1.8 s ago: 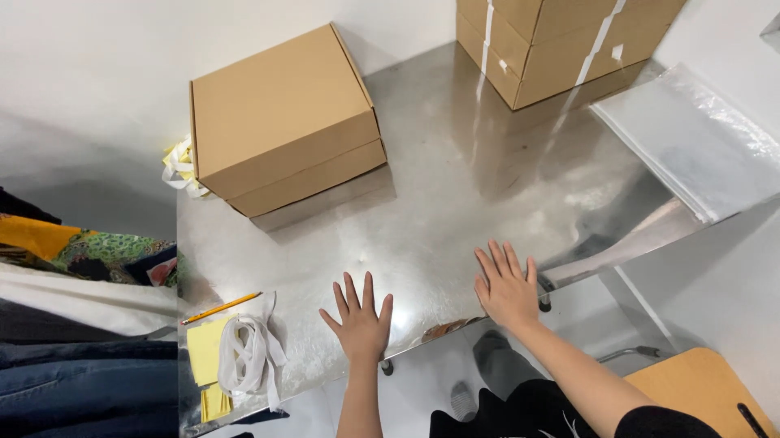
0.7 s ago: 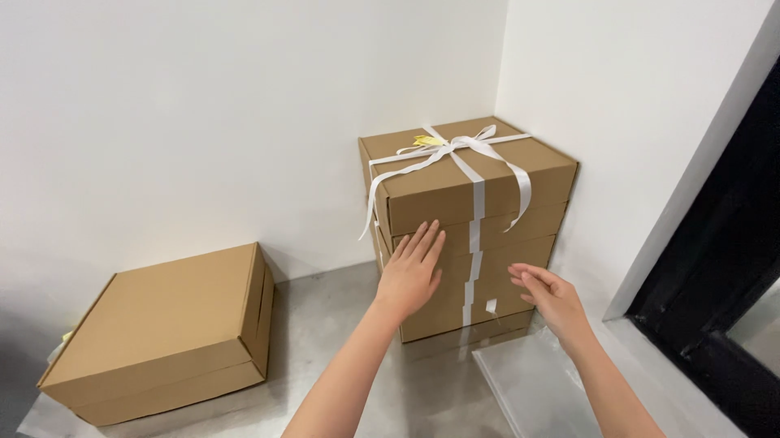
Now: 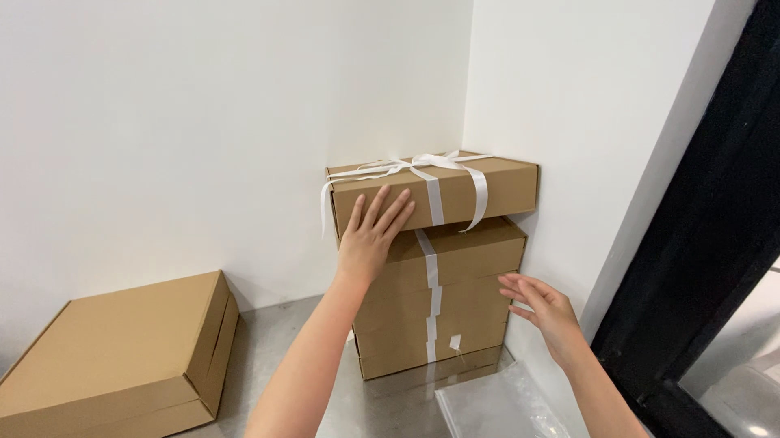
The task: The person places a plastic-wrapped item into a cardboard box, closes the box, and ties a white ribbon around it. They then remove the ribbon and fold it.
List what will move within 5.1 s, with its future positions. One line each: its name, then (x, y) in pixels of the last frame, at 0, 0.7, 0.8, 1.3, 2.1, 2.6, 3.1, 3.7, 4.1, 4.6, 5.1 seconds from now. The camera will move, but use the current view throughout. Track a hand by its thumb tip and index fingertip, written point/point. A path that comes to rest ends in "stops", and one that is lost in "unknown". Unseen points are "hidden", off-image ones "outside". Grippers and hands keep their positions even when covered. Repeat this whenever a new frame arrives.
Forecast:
brown cardboard box: (434, 192) (394, 226) (380, 237) (247, 324) outside outside outside stops
white ribbon: (420, 162) (386, 191) (375, 202) (244, 277) outside outside outside stops
yellow paper note: (380, 178) (368, 185) (358, 193) (237, 256) outside outside outside outside outside outside outside
left hand: (377, 234)/(413, 203) (312, 263)/(335, 230) (291, 271)/(312, 245) (85, 395)/(106, 371) outside outside outside outside outside outside outside
right hand: (522, 280)/(505, 278) (523, 307)/(506, 303) (512, 310)/(492, 304) (347, 342)/(338, 342) outside outside outside outside outside outside outside

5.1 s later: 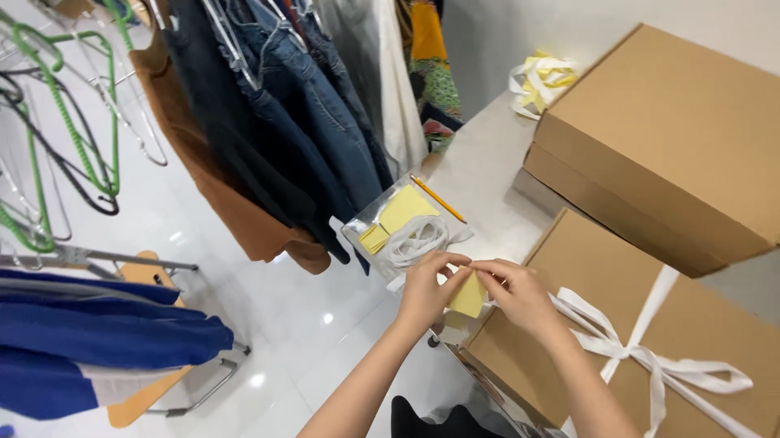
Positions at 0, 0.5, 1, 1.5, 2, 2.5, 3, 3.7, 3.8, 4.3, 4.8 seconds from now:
white ribbon: (629, 352) (629, 352) (629, 352) (629, 352) (629, 352) (629, 352) (631, 344) (627, 353) (629, 359) (599, 388) (591, 383)
yellow paper note: (468, 294) (364, 236) (375, 234) (383, 236) (381, 233) stops
left hand: (468, 271)/(469, 261) (345, 227)/(343, 227) (357, 222)/(356, 221) (362, 228)/(357, 228) (376, 214)/(375, 218) (564, 338)/(576, 318) (604, 354)/(607, 338) (538, 398)/(531, 406) (522, 404)/(513, 413) (412, 421)/(411, 413) outside/(366, 412)
right hand: (480, 273)/(467, 265) (438, 249)/(432, 239) (437, 238)/(429, 233) (436, 263)/(429, 256) (513, 310)/(509, 298) (666, 390)/(670, 379) (646, 382)/(638, 384) (660, 404)/(641, 399) (653, 429)/(624, 433) outside outside

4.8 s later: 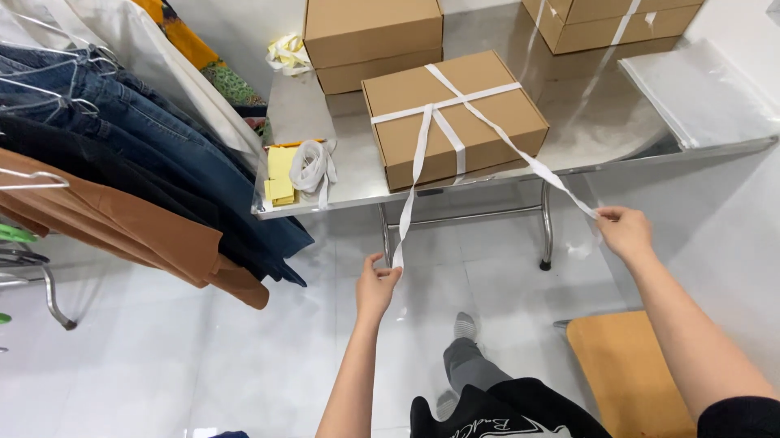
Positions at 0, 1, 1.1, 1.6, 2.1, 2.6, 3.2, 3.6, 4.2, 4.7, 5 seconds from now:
white ribbon: (445, 107) (445, 102) (445, 102) (440, 104) (444, 102) (452, 151) (497, 199) (497, 191) (497, 122) (510, 115) (479, 99)
left hand: (398, 269)/(381, 257) (404, 151)/(389, 141) (409, 138)/(402, 134) (424, 116)/(428, 115) (446, 132)/(437, 129) (456, 198)/(460, 191) (486, 228)/(491, 218) (483, 219)/(484, 206) (446, 104)/(446, 101) (449, 86)/(451, 90) (466, 49)/(471, 56)
right hand: (597, 219)/(597, 215) (457, 122)/(458, 119) (444, 119)/(447, 116) (435, 123)/(438, 125) (452, 137)/(456, 131) (500, 254)/(498, 252) (609, 284)/(608, 274) (586, 242)/(590, 228) (565, 57)/(566, 47) (581, 0)/outside (511, 48)/(508, 49)

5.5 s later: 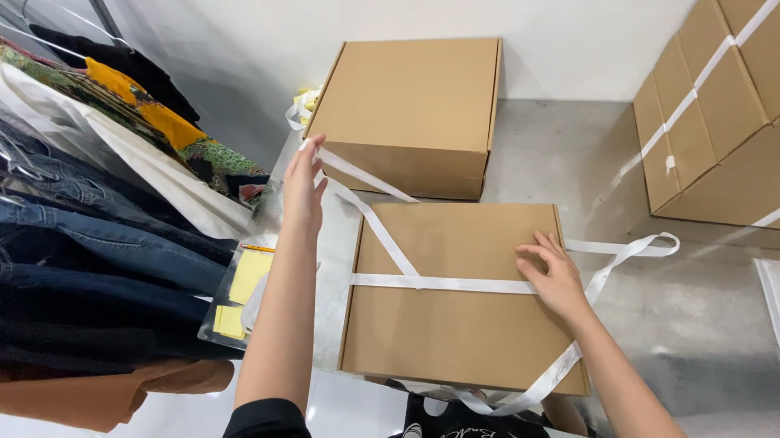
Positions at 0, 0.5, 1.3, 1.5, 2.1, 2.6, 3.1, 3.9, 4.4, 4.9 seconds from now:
brown cardboard box: (461, 292) (461, 292) (458, 304) (461, 298) (464, 295) (465, 297) (493, 326) outside outside outside
white ribbon: (420, 282) (432, 284) (451, 299) (451, 299) (452, 297) (452, 300) (474, 327) outside outside (322, 411)
left hand: (313, 142)/(323, 135) (298, 206)/(295, 191) (354, 353)/(348, 338) (355, 355)/(349, 342) (356, 369)/(350, 354) (360, 381)/(356, 366) outside/(398, 416) outside outside (297, 374)/(296, 355)
right hand: (520, 262)/(517, 251) (516, 299)/(525, 273) (539, 436)/(558, 422) outside/(522, 424) (505, 407)/(498, 398) (503, 407)/(501, 398) (519, 412)/(525, 403) outside outside outside

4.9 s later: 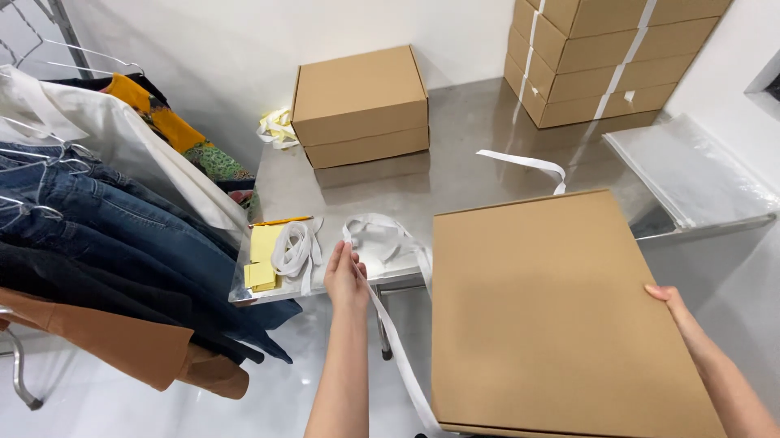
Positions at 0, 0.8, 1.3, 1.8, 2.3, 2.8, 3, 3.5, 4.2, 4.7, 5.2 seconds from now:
brown cardboard box: (555, 314) (557, 214) (519, 168) (502, 164) (491, 173) stops
white ribbon: (372, 286) (400, 265) (405, 267) (387, 282) (418, 298) (525, 320) (564, 372) outside outside outside outside
left hand: (350, 245)/(342, 242) (390, 254)/(386, 248) (390, 247)/(385, 244) (373, 260)/(370, 256) (396, 268)/(403, 264) (519, 301)/(511, 274) (530, 357)/(520, 320) outside outside outside outside
right hand: (656, 282)/(631, 291) (632, 222)/(627, 229) (541, 178)/(546, 204) (523, 187)/(536, 213) (513, 231)/(499, 233) (538, 291)/(515, 289) (574, 363)/(549, 358) outside outside outside outside

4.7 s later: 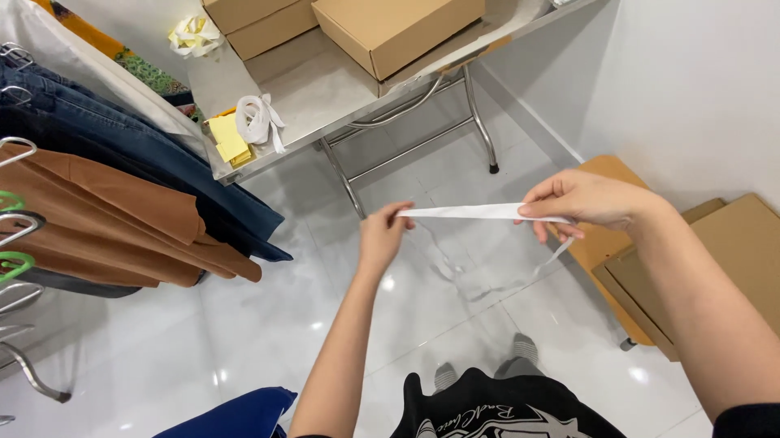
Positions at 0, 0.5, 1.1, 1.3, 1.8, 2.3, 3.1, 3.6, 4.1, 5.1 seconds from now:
white ribbon: (475, 212) (463, 130) (450, 200) (451, 199) (432, 189) (439, 218) (418, 196) (431, 200) (401, 208) (383, 204)
left hand: (404, 214)/(412, 205) (385, 214)/(380, 203) (436, 203)/(441, 194) (413, 207)/(419, 197) (382, 204)/(387, 194) (426, 217)/(431, 196) (450, 224)/(455, 217) (444, 216)/(468, 218) (393, 166)/(426, 160) (369, 152)/(412, 150)
right hand: (525, 213)/(515, 225) (518, 115)/(506, 127) (457, 199)/(447, 208) (465, 201)/(457, 211) (455, 207)/(447, 215) (429, 214)/(413, 214) (419, 186)/(392, 167) (425, 172)/(403, 153) (424, 173)/(397, 198) (389, 241)/(384, 232)

